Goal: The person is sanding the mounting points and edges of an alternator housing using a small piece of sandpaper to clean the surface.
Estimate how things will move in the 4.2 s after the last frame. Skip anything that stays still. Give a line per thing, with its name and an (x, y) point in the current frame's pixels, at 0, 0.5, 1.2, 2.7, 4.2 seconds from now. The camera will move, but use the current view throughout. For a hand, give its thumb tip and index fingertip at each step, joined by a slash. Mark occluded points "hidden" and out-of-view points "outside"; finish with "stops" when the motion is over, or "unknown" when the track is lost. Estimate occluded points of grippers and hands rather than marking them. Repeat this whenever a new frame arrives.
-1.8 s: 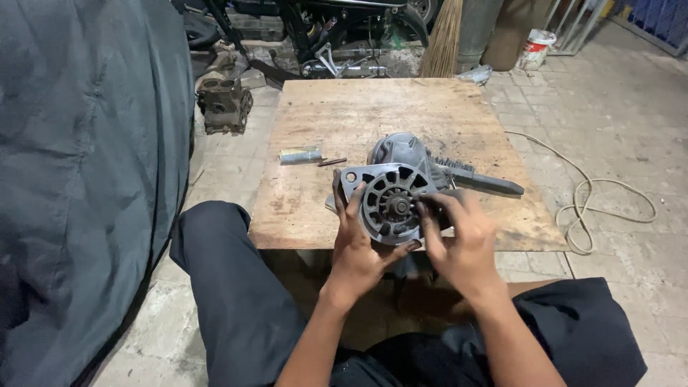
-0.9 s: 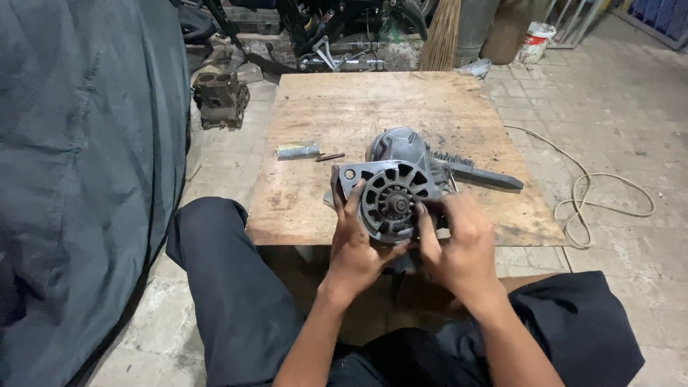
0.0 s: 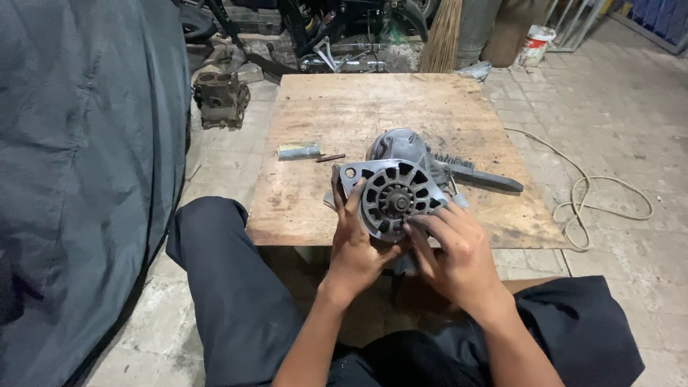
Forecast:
small piece of sandpaper: (412, 223) (389, 232) (431, 213) (411, 224) (409, 224)
left hand: (412, 241)/(365, 179) (406, 231)/(365, 180) (418, 246)/(373, 191) (416, 241)/(368, 180) (405, 231)/(364, 180)
right hand: (408, 224)/(407, 225) (389, 235)/(384, 232) (432, 219)/(430, 220) (408, 227)/(406, 229) (402, 238)/(409, 227)

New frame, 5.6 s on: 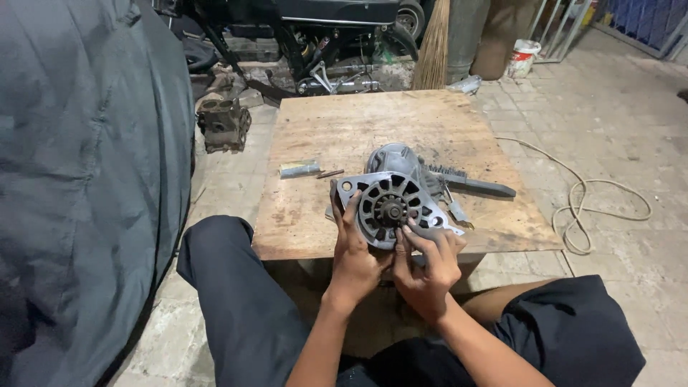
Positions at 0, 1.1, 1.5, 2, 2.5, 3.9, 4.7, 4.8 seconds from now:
small piece of sandpaper: (404, 228) (408, 220) (393, 239) (400, 232) (403, 236) (373, 252) (436, 226) (428, 233)
left hand: (395, 251)/(359, 191) (409, 255)/(358, 195) (381, 244)/(357, 197) (398, 247)/(360, 195) (407, 245)/(363, 194) (384, 240)/(362, 197) (411, 255)/(355, 199) (406, 255)/(357, 200)
right hand: (399, 225)/(402, 232) (406, 225)/(411, 217) (397, 252)/(399, 245) (403, 229)/(398, 234) (396, 245)/(405, 242) (372, 262)/(374, 261) (440, 236)/(428, 216) (426, 243)/(415, 215)

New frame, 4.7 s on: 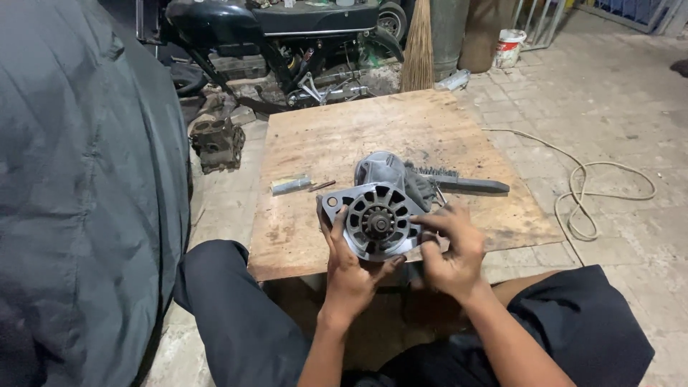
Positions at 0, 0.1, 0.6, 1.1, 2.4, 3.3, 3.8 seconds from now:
left hand: (402, 261)/(341, 211) (398, 262)/(342, 212) (395, 264)/(343, 211) (404, 262)/(348, 212) (402, 258)/(363, 225) stops
right hand: (429, 240)/(415, 221) (415, 249)/(401, 222) (394, 258)/(389, 236) (458, 195)/(459, 189) (437, 232)/(434, 226) (431, 233)/(429, 215) (372, 236)/(391, 211)

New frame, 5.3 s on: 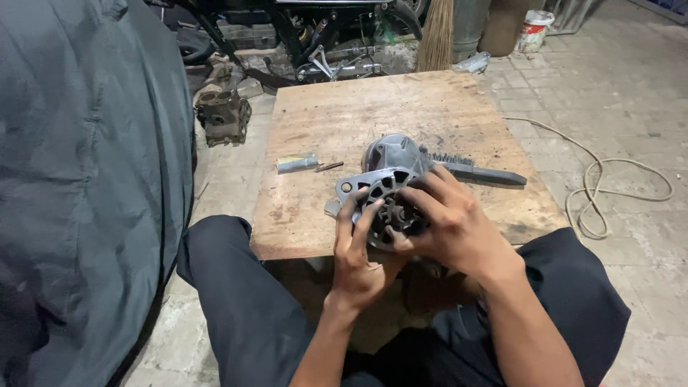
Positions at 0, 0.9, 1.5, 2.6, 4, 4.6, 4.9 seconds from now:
left hand: (406, 234)/(383, 199) (413, 235)/(386, 191) (413, 230)/(386, 187) (400, 227)/(381, 183) (407, 231)/(387, 190) (408, 233)/(385, 190) (419, 230)/(376, 193)
right hand: (383, 232)/(400, 193) (394, 226)/(413, 192) (404, 224)/(407, 185) (389, 215)/(413, 186) (395, 215)/(416, 188) (392, 214)/(413, 188) (399, 213)/(411, 181)

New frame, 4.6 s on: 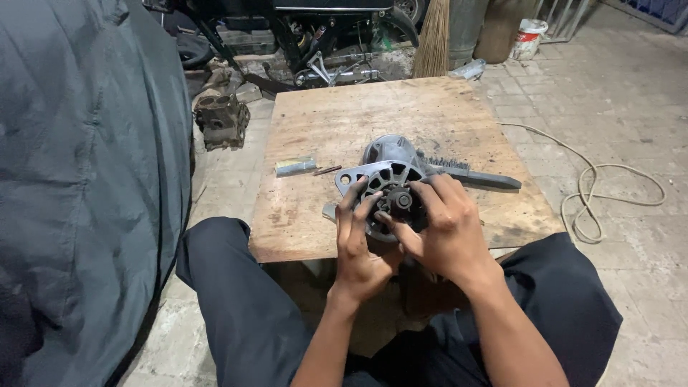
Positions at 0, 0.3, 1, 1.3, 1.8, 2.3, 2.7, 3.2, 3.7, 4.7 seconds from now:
gray metal alternator housing: (390, 190) (389, 186) (369, 175) (369, 171) (370, 173) (371, 174) (373, 172) stops
thin metal hand tool: hidden hidden hidden hidden hidden hidden hidden (389, 291) (355, 178) (352, 176)
left hand: (405, 234)/(383, 191) (416, 230)/(374, 194) (450, 253)/(446, 246) (462, 252)/(454, 238) (413, 207)/(431, 192) (381, 171)/(412, 161) (436, 214)/(457, 208) (374, 300)/(367, 295) (346, 193)/(354, 176) (351, 193)/(368, 173)
right hand: (390, 215)/(410, 189) (396, 214)/(409, 182) (369, 191)/(382, 164) (367, 191)/(385, 157) (366, 191)/(386, 160) (365, 193)/(385, 159) (370, 190)/(390, 161) (376, 184)/(394, 162) (379, 189)/(393, 154) (376, 191)/(391, 159)

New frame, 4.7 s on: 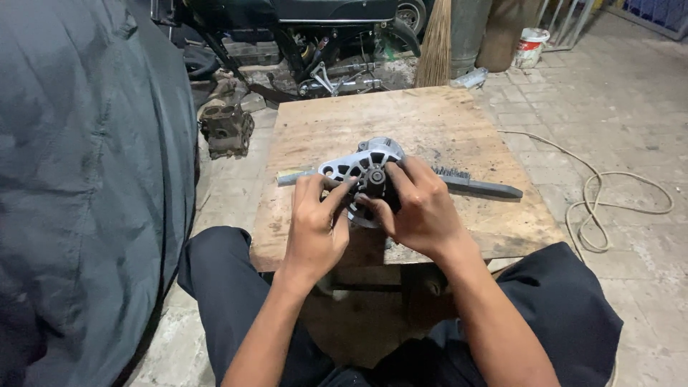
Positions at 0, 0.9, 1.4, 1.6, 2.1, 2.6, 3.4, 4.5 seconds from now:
thin metal hand tool: (344, 185) (339, 197) (349, 194) (352, 200) (352, 198) (353, 192) (357, 192) (323, 224)
left hand: (343, 201)/(360, 182) (348, 196)/(348, 181) (353, 198)/(357, 193) (356, 202)/(358, 196) (355, 196)/(357, 193) (354, 194)/(349, 191) (349, 197)/(349, 197) (327, 228)/(316, 223)
right hand: (369, 199)/(383, 167) (370, 200)/(384, 167) (370, 200)/(387, 170) (371, 206)/(394, 178) (398, 202)/(409, 173) (424, 185)/(424, 175) (411, 181)/(405, 182) (408, 183)/(404, 185)

